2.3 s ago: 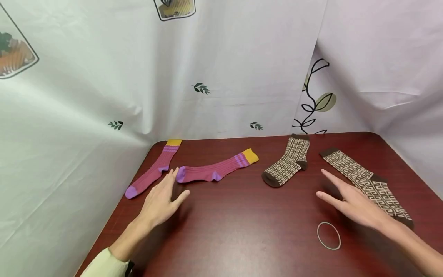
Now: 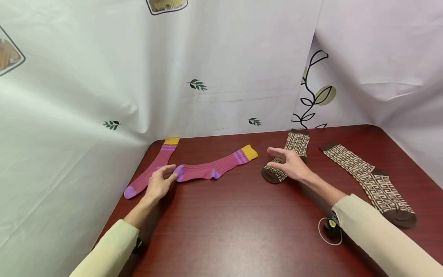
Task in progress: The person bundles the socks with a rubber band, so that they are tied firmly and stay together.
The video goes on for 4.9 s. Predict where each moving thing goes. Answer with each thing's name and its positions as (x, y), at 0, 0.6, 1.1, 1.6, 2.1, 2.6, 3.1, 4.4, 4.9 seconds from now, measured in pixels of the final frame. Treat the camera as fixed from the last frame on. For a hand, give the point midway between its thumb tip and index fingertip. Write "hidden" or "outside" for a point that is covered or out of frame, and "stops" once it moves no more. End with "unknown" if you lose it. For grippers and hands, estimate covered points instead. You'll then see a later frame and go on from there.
pink sock with yellow cuff: (215, 167) (215, 167) (215, 167) (215, 167) (215, 168) (215, 168) (216, 170) (234, 172) (238, 175)
left hand: (171, 171) (171, 172) (172, 173) (172, 173) (173, 173) (173, 171) (173, 166) (187, 164) (189, 167)
right hand: (267, 157) (258, 154) (255, 152) (251, 152) (250, 154) (250, 154) (249, 154) (276, 155) (287, 162)

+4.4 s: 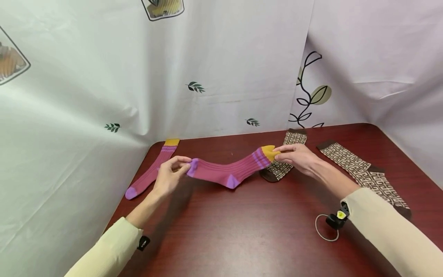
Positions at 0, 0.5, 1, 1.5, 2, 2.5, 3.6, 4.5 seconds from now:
pink sock with yellow cuff: (232, 172) (236, 174) (244, 184) (248, 194) (252, 200) stops
left hand: (186, 164) (188, 166) (194, 174) (198, 183) (204, 190) (205, 190) (205, 189) (202, 184)
right hand: (273, 155) (284, 160) (296, 173) (299, 184) (301, 189) (300, 189) (302, 186) (306, 180)

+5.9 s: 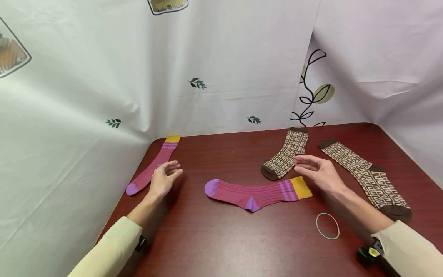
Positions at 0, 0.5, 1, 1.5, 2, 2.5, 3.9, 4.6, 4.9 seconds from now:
pink sock with yellow cuff: (156, 163) (156, 163) (156, 163) (159, 160) (164, 160) (179, 163) (196, 173) stops
left hand: (174, 167) (161, 165) (154, 165) (156, 167) (161, 167) (177, 170) (188, 181) (169, 176) (161, 177)
right hand: (295, 163) (288, 162) (284, 163) (283, 164) (281, 164) (275, 165) (244, 156) (227, 150) (222, 149)

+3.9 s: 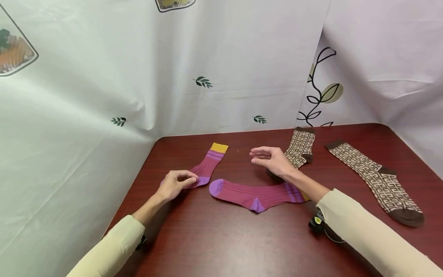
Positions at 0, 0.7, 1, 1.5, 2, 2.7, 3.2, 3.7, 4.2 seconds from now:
left hand: (193, 181) (173, 175) (166, 176) (161, 178) (160, 180) (160, 180) (161, 181) (158, 176) (155, 167)
right hand: (250, 156) (232, 150) (227, 148) (220, 150) (221, 149) (221, 153) (222, 153) (225, 150) (228, 145)

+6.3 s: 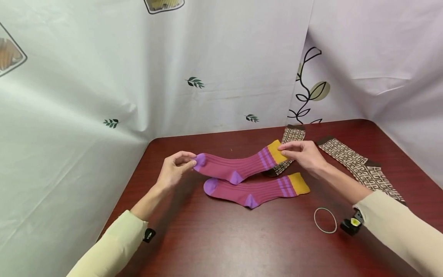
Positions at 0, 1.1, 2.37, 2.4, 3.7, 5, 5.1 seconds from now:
pink sock with yellow cuff: (237, 168) (252, 181) (255, 190) stops
left hand: (191, 161) (199, 172) (205, 183) (205, 183) (206, 185) (204, 190) (204, 191)
right hand: (278, 150) (301, 165) (301, 178) (301, 178) (300, 183) stops

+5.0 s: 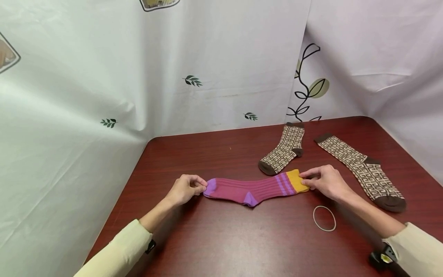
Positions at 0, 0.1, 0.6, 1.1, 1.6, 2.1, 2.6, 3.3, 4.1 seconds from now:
left hand: (202, 189) (202, 190) (202, 190) (203, 191) (202, 190) (201, 190) (200, 186) (216, 158) (247, 159)
right hand: (300, 181) (300, 181) (300, 182) (299, 183) (299, 183) (301, 183) (301, 178) (311, 154) (310, 136)

